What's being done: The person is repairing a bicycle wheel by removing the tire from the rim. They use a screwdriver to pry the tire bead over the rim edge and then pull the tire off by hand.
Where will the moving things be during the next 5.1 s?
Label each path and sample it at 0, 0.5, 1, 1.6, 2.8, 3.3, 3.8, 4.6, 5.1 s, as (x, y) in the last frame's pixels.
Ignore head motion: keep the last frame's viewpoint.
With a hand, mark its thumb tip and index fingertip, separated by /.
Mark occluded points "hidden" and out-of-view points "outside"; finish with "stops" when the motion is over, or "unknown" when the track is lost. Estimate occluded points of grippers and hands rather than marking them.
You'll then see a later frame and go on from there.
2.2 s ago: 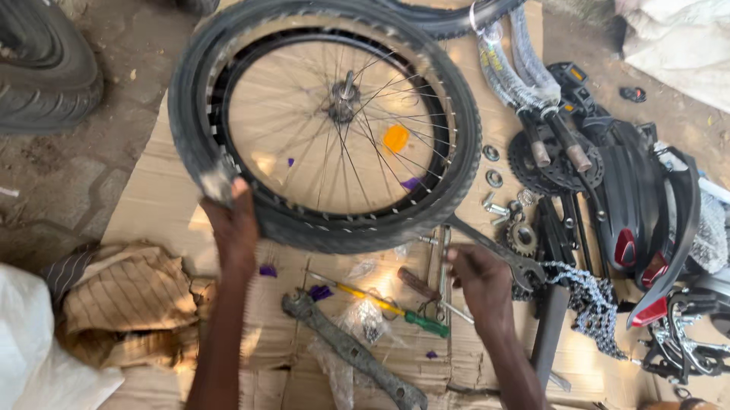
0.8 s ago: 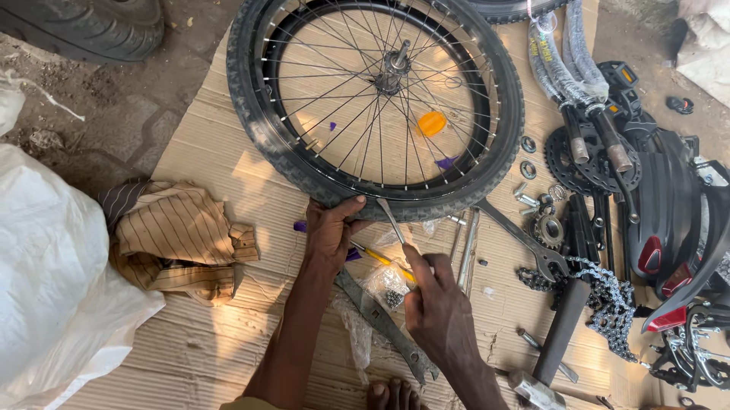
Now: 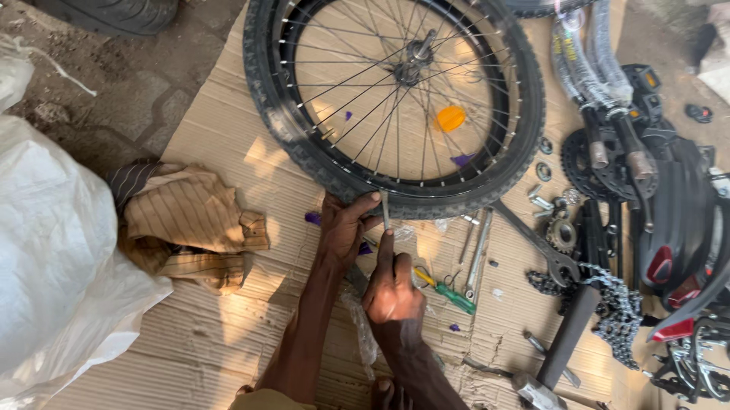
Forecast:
flat screwdriver with brown handle: (387, 228) (409, 217) (391, 221) (383, 214) (403, 297) stops
yellow screwdriver with green handle: (429, 280) (429, 280) (429, 280) (429, 280) (415, 266) (443, 270) (403, 265) (438, 237) (396, 262)
left hand: (377, 194)/(366, 176) (383, 190)/(371, 172) (366, 182)/(358, 178) (367, 182)/(360, 182) (337, 146)/(319, 160) (378, 186)/(359, 167) (373, 191)/(354, 166) (372, 190)/(348, 162) (373, 191)/(351, 161)
right hand: (389, 264)/(392, 229) (418, 250)/(410, 219) (395, 258)/(395, 226) (382, 251)/(387, 215) (454, 301)/(457, 285) (460, 328)/(465, 301) (409, 314)/(417, 285) (456, 256)/(452, 242) (406, 306)/(409, 281)

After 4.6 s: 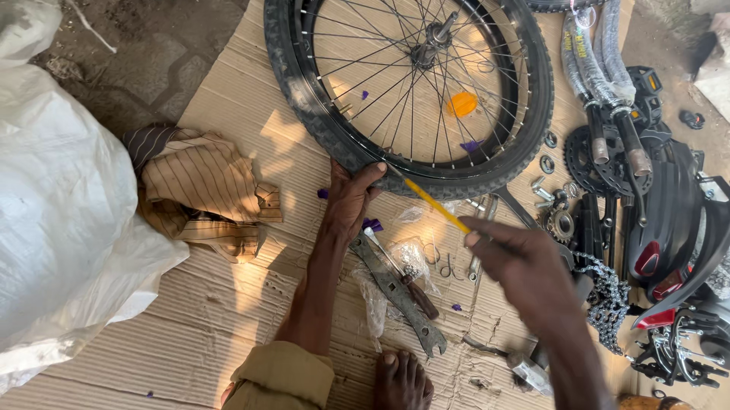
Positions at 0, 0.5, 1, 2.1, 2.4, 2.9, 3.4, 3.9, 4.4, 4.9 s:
bicycle wheel with black tire and orange reflector: (408, 64) (408, 67) (407, 62) (399, 77) (408, 68) (416, 59) (420, 36) (411, 38) (406, 40) (403, 36)
yellow screwdriver with green handle: (452, 219) (405, 242) (435, 214) (433, 270) stops
thin metal pin: hidden hidden hidden hidden hidden hidden (374, 74) (369, 71) (366, 77) (350, 95)
left hand: (383, 171)/(357, 142) (383, 172)/(360, 141) (386, 165)/(360, 135) (314, 119)/(313, 115) (317, 113)/(309, 114) (305, 60)/(293, 78) (289, 31)/(304, 59) (287, 32)/(302, 62) stops
right hand: (469, 237)/(462, 225) (412, 286)/(415, 261) (452, 240)/(447, 221) (459, 288)/(457, 283) (433, 244)/(437, 240) (437, 177)/(429, 175) (378, 65)/(384, 59) (372, 64)/(378, 58) (366, 75)/(368, 74) (375, 82)/(353, 87)

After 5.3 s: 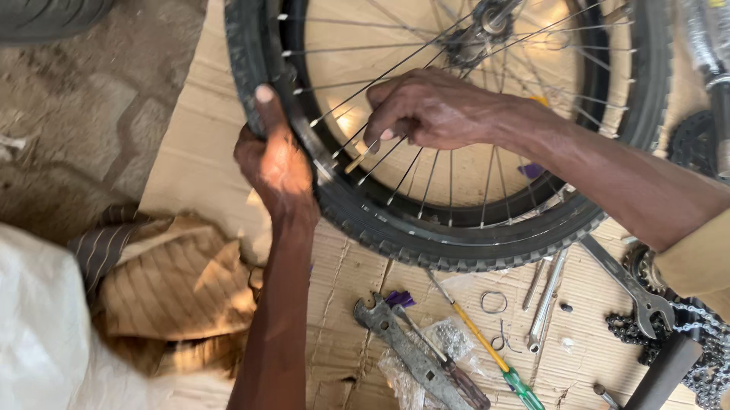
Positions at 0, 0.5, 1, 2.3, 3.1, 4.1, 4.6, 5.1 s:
bicycle wheel with black tire and orange reflector: (448, 66) (443, 74) (458, 86) (452, 56) (458, 56) (442, 56) (446, 63) (429, 63)
thin metal pin: (367, 151) (368, 154) (371, 164) (372, 164) (373, 153) (362, 154) (324, 98) (320, 102)
left hand: (259, 91)/(295, 109) (261, 96)/(295, 116) (258, 8)/(230, 38) outside/(258, 10) outside (277, 154)/(320, 161) (281, 131)/(284, 169) (309, 184)/(346, 189)
right hand: (399, 130)/(373, 148) (400, 136)/(371, 151) (397, 146)/(373, 159) (398, 148)/(372, 162) (397, 138)/(373, 154) (383, 141)/(361, 156) (353, 93)/(320, 101) (336, 99)/(317, 100)

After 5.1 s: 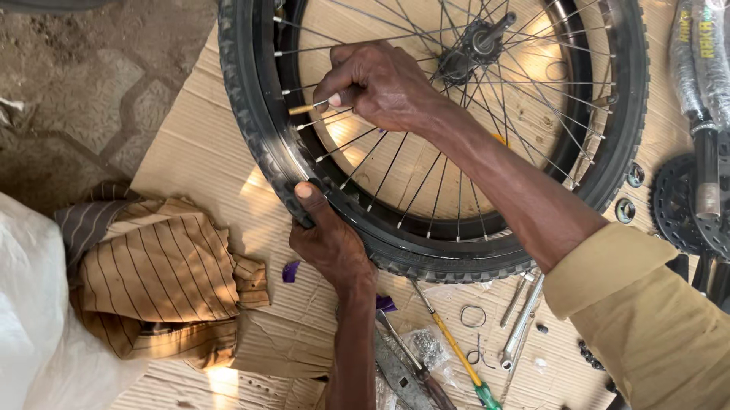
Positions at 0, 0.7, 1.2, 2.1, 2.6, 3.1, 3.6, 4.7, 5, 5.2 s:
bicycle wheel with black tire and orange reflector: (436, 82) (436, 86) (439, 87) (429, 75) (433, 67) (396, 97) (484, 141) (604, 186) (564, 180) (532, 170)
flat screwdriver with brown handle: (421, 371) (421, 371) (421, 371) (421, 371) (421, 371) (411, 374) (467, 399) (596, 360) (581, 348) (631, 345)
thin metal pin: (322, 104) (320, 100) (304, 63) (287, 4) outside hidden hidden hidden hidden hidden
left hand: (301, 188)/(337, 195) (343, 225)/(370, 227) (301, 184)/(328, 207) (277, 191)/(322, 193) (285, 185)/(328, 192) (276, 195)/(302, 184) (423, 279)/(412, 251) (561, 298)/(539, 272) (543, 297)/(532, 279) (509, 294)/(501, 279)
right hand: (339, 102)/(319, 101) (340, 94)/(317, 99) (312, 67)/(300, 63) (297, 5)/(284, 7) outside (415, 380)/(401, 376) outside/(468, 407) outside outside/(599, 395) outside/(632, 369)

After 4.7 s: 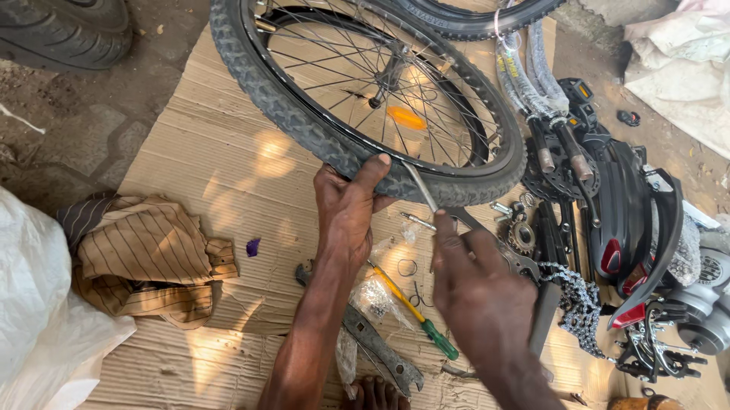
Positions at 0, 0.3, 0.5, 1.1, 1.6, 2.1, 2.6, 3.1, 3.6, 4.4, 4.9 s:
bicycle wheel with black tire and orange reflector: (371, 85) (357, 92) (342, 93) (334, 98) (339, 109) (322, 107) (327, 106) (321, 94) (321, 100) (321, 99) (310, 89)
flat screwdriver with brown handle: (436, 210) (423, 205) (440, 186) (398, 218) (380, 232) (380, 230) (370, 239) (362, 234) (365, 231) (362, 233) (349, 219)
left hand: (384, 160)/(375, 156) (379, 167)/(377, 166) (364, 176)/(362, 175) (358, 173)/(358, 172) (361, 196)/(362, 200) (338, 218)/(338, 212) (316, 202)/(310, 193) (324, 200)/(319, 192) (328, 203)/(322, 196) (328, 202)/(321, 195) (326, 191)/(315, 178)
right hand: (443, 256)/(443, 221) (433, 242)/(431, 216) (445, 203)/(436, 188) (399, 250)/(402, 223) (379, 273)/(386, 231) (386, 251)/(384, 233) (377, 258)/(371, 236) (371, 272)/(361, 248) (388, 273)/(378, 239) (368, 257)/(362, 232) (324, 276)/(349, 221)

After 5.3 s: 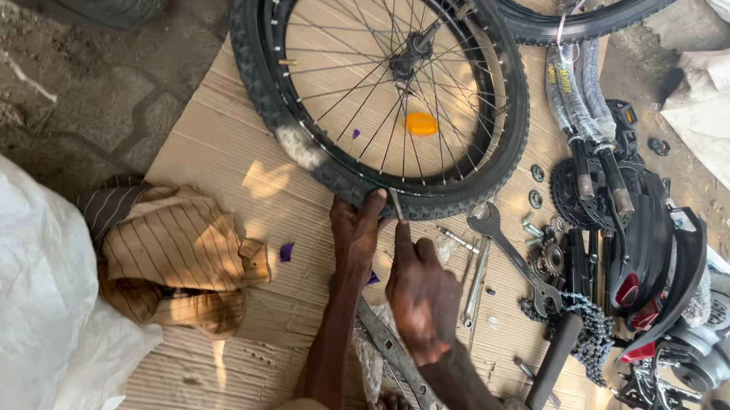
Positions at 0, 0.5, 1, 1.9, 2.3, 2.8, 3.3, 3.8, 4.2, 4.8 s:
bicycle wheel with black tire and orange reflector: (380, 80) (393, 71) (403, 55) (391, 52) (389, 55) (386, 65) (398, 58) (392, 76) (397, 114) (393, 95)
flat screwdriver with brown handle: (401, 222) (410, 215) (413, 214) (410, 199) (416, 193) (417, 197) (406, 208) (398, 198) (406, 191) (406, 201)
left hand: (382, 194)/(371, 182) (382, 184)/(372, 175) (333, 125)/(357, 138) (327, 123)/(355, 136) (328, 122)/(356, 138) (329, 138)/(350, 139) (379, 162)/(376, 156) (376, 171)/(373, 169) (371, 164)/(364, 157) (383, 171)/(371, 149)
right hand: (413, 272)/(409, 225) (414, 250)/(414, 215) (411, 242)/(417, 214) (411, 233)/(411, 203) (424, 216)/(415, 193) (431, 219)/(422, 203) (405, 240)/(410, 214) (395, 255)/(405, 209) (415, 216)/(407, 190) (395, 251)/(407, 206)

